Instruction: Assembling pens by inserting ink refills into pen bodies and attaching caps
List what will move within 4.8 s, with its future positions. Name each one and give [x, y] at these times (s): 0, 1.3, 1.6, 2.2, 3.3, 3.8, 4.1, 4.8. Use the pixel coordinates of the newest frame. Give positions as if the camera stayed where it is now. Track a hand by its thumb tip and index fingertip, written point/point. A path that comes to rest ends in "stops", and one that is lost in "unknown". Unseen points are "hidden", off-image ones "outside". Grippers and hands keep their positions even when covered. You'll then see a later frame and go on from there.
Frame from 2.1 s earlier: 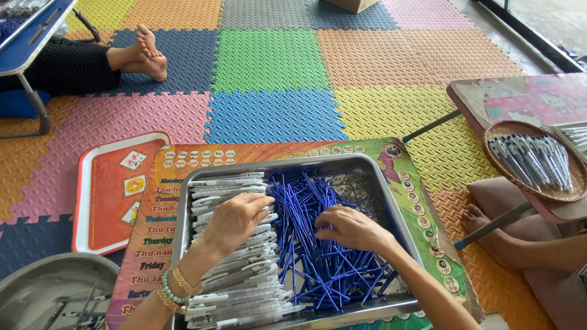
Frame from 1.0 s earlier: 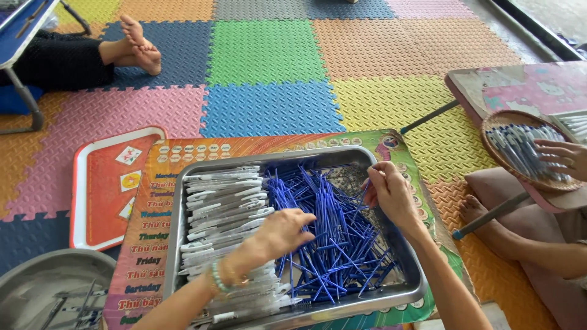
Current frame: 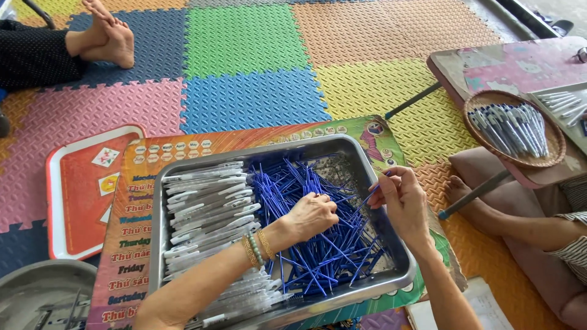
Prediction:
blue ink refill: [376, 187] [356, 183] [347, 185] [321, 186] [293, 186] hidden hidden hidden
white and clear pen barrel: hidden hidden hidden hidden [233, 215] [239, 195] [236, 199] [251, 218]
left hand: [329, 217]/[330, 221] [311, 196]/[316, 190] [313, 198]/[318, 191] [238, 227]/[235, 217] [240, 219]/[244, 210] [245, 201]/[246, 189] [241, 199]/[243, 185] [261, 222]/[266, 204]
right hand: [384, 178]/[385, 174] [387, 178]/[392, 175] [371, 180]/[373, 178] [336, 179]/[336, 177] [297, 180]/[296, 180] [282, 217]/[281, 213] [305, 236]/[300, 228] [311, 180]/[308, 175]

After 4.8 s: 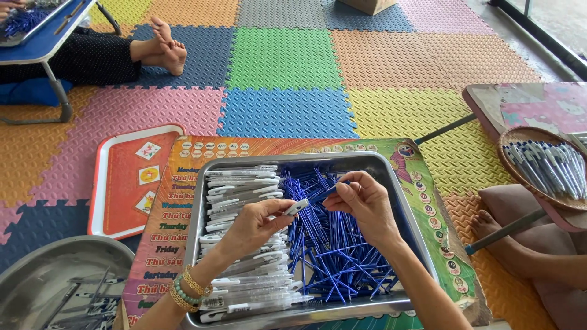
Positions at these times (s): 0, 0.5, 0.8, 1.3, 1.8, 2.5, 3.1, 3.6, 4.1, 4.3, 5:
white and clear pen barrel: [283, 215] [285, 213] [285, 210] [282, 205] [266, 204] hidden hidden hidden hidden hidden hidden
small blue pen cap: [331, 190] [319, 196] [317, 195] [299, 192] hidden hidden hidden hidden hidden hidden hidden
blue ink refill: hidden hidden hidden hidden hidden hidden [349, 167] [356, 167] [364, 166] [356, 168] [365, 174]
left hand: [292, 219]/[298, 204] [291, 217]/[297, 203] [289, 214]/[296, 201] [288, 213]/[292, 196] [263, 212]/[272, 204] [79, 297]/[38, 296] [226, 220]/[229, 201] [342, 228]/[350, 218] [344, 192]/[347, 179] [351, 195]/[351, 178] [336, 193]/[338, 184]
right hand: [342, 186]/[339, 182] [325, 195]/[324, 187] [320, 198]/[318, 188] [309, 203]/[303, 183] [305, 200]/[300, 185] [315, 210]/[317, 200] [346, 180]/[345, 184] [358, 196]/[359, 192] [360, 184]/[364, 178] [347, 184]/[348, 180] [351, 179]/[349, 176]

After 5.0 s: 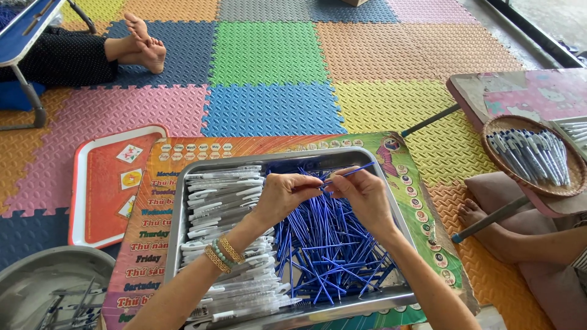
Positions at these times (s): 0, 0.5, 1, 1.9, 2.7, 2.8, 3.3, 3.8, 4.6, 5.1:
blue ink refill: [350, 172] [361, 179] [355, 183] [339, 179] hidden hidden hidden hidden hidden hidden
white and clear pen barrel: hidden hidden hidden [269, 206] [269, 193] [269, 192] [271, 196] [267, 203] [270, 207] [274, 207]
small blue pen cap: hidden hidden hidden hidden hidden hidden [309, 194] [297, 190] [306, 187] [307, 193]
left hand: [321, 193]/[324, 184] [303, 209]/[304, 202] [238, 218]/[239, 208] [264, 214]/[272, 203] [269, 204]/[272, 191] [268, 205]/[271, 192] [266, 208]/[273, 187] [273, 213]/[276, 189] [273, 216]/[282, 198] [280, 219]/[290, 199]
right hand: [336, 178]/[334, 175] [349, 182]/[346, 181] [343, 185]/[341, 183] [321, 182]/[318, 179] [310, 204]/[304, 201] [309, 202]/[302, 198] [313, 186]/[312, 166] [303, 198]/[296, 184] [327, 184]/[323, 177] [316, 192]/[311, 183]

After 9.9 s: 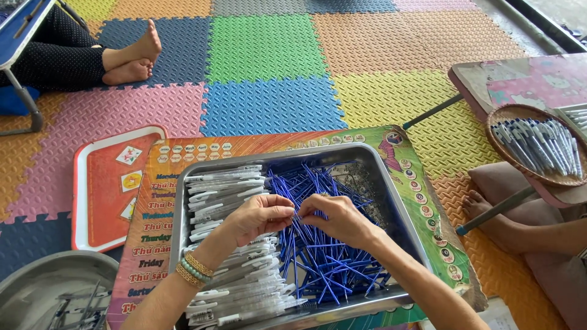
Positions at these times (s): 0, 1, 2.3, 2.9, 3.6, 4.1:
blue ink refill: hidden hidden hidden [299, 202] [329, 184] [336, 184]
left hand: [292, 210]/[293, 206] [300, 206]/[297, 199] [289, 212]/[292, 218] [280, 208]/[281, 203] [287, 210]/[288, 202] [239, 209]/[239, 199]
right hand: [301, 221]/[301, 215] [300, 205]/[303, 195] [300, 215]/[305, 204] [299, 210]/[303, 205] [313, 191]/[312, 188] [317, 191]/[314, 188]

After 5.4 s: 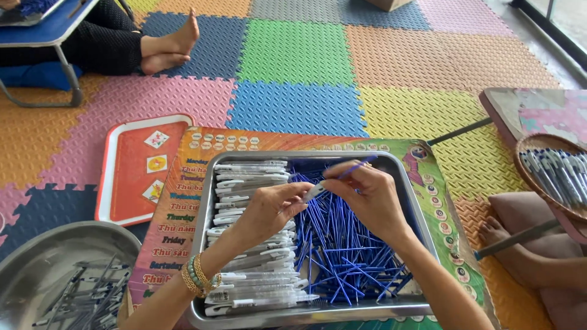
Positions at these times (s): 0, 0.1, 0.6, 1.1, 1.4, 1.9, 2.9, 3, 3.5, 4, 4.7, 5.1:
blue ink refill: [349, 171] [334, 170] hidden hidden hidden hidden hidden hidden hidden hidden hidden hidden
white and clear pen barrel: [304, 198] [309, 192] [300, 185] [274, 177] [283, 182] [293, 196] [297, 198] [297, 196] [298, 194] [291, 197] [284, 198] [102, 202]
left hand: [304, 204]/[314, 186] [306, 203]/[314, 182] [301, 196]/[305, 176] [277, 189]/[276, 167] [285, 196]/[286, 176] [289, 206]/[296, 189] [292, 209]/[301, 190] [293, 208]/[301, 190] [292, 207]/[300, 187] [287, 206]/[296, 188] [284, 210]/[292, 187] [111, 213]/[111, 198]
right hand: [326, 186]/[329, 169] [327, 187]/[332, 158] [324, 220]/[325, 220] [307, 233]/[295, 230] [318, 205]/[313, 197] [335, 185]/[328, 180] [326, 183]/[325, 168] [326, 181]/[328, 163] [328, 175]/[329, 166] [319, 184]/[310, 176] [309, 196]/[302, 178] [320, 173]/[316, 166]

